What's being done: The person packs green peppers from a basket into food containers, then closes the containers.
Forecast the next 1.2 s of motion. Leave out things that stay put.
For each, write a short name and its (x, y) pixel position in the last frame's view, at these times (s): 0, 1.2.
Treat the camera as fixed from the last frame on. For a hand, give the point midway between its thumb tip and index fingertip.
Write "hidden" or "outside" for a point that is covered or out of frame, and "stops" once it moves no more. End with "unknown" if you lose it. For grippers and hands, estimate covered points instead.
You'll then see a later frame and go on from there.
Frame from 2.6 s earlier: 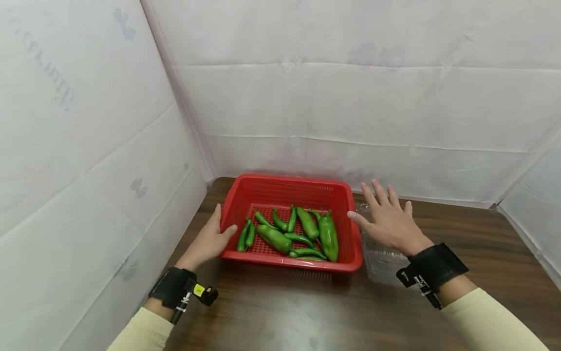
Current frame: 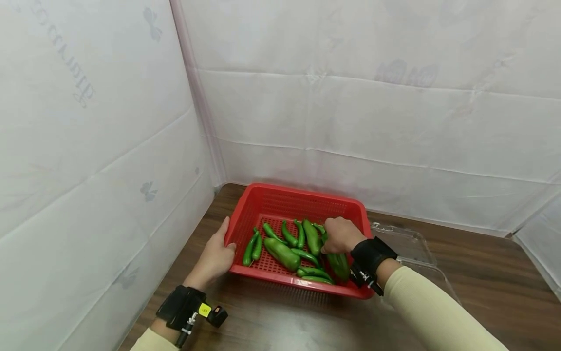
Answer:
large green pepper: (338, 260) (347, 241)
right hand: (318, 247) (322, 227)

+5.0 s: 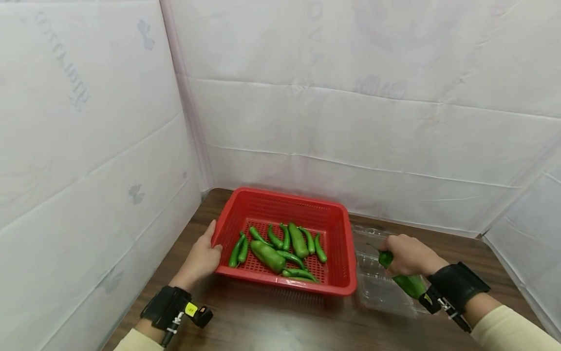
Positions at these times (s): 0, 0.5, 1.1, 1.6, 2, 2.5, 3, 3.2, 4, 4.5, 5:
large green pepper: (404, 277) (402, 281) (398, 287) (395, 289) (394, 289) (393, 291) (389, 293) stops
right hand: (380, 272) (378, 275) (377, 281) (374, 282) (373, 284) (372, 285) (370, 286) (369, 287) (366, 289) (364, 285) (366, 274)

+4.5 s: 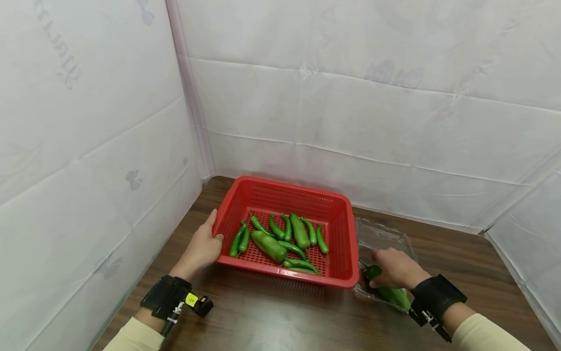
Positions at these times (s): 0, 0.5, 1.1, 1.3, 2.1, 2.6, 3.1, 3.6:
right hand: (365, 278) (368, 268) (370, 236) (368, 229) (346, 216) (330, 211) (305, 216) (290, 222)

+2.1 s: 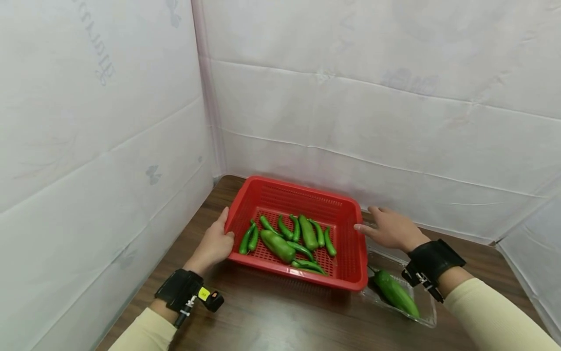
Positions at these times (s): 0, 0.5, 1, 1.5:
right hand: (355, 219) (339, 213) (314, 217) (299, 223)

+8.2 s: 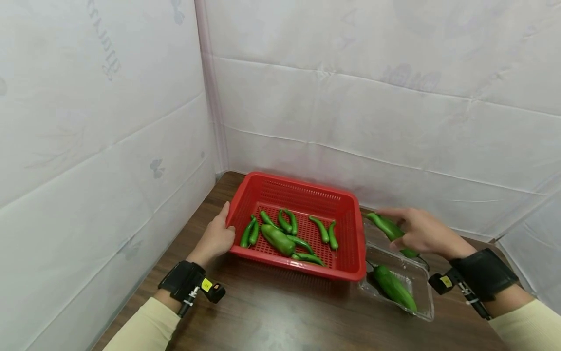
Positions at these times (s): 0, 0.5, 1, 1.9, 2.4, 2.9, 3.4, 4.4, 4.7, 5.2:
medium tapered green pepper: (394, 233) (404, 236) (403, 242) (394, 271) (389, 279) (385, 279) stops
right hand: (376, 231) (384, 234) (384, 241) (379, 270) (374, 279) (368, 283) (364, 280) (369, 280) stops

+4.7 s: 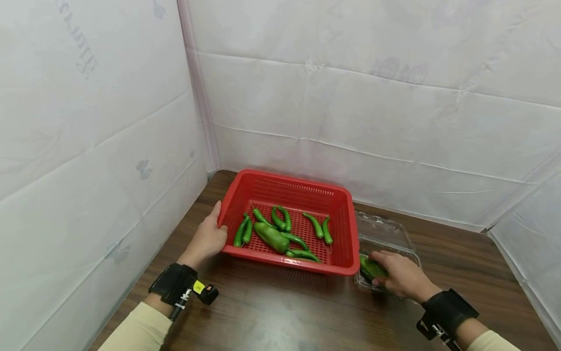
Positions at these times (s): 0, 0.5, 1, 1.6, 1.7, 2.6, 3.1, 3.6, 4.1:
right hand: (363, 275) (364, 277) (364, 276) (364, 274) (364, 274) (364, 265) (367, 249) (352, 225) (321, 214)

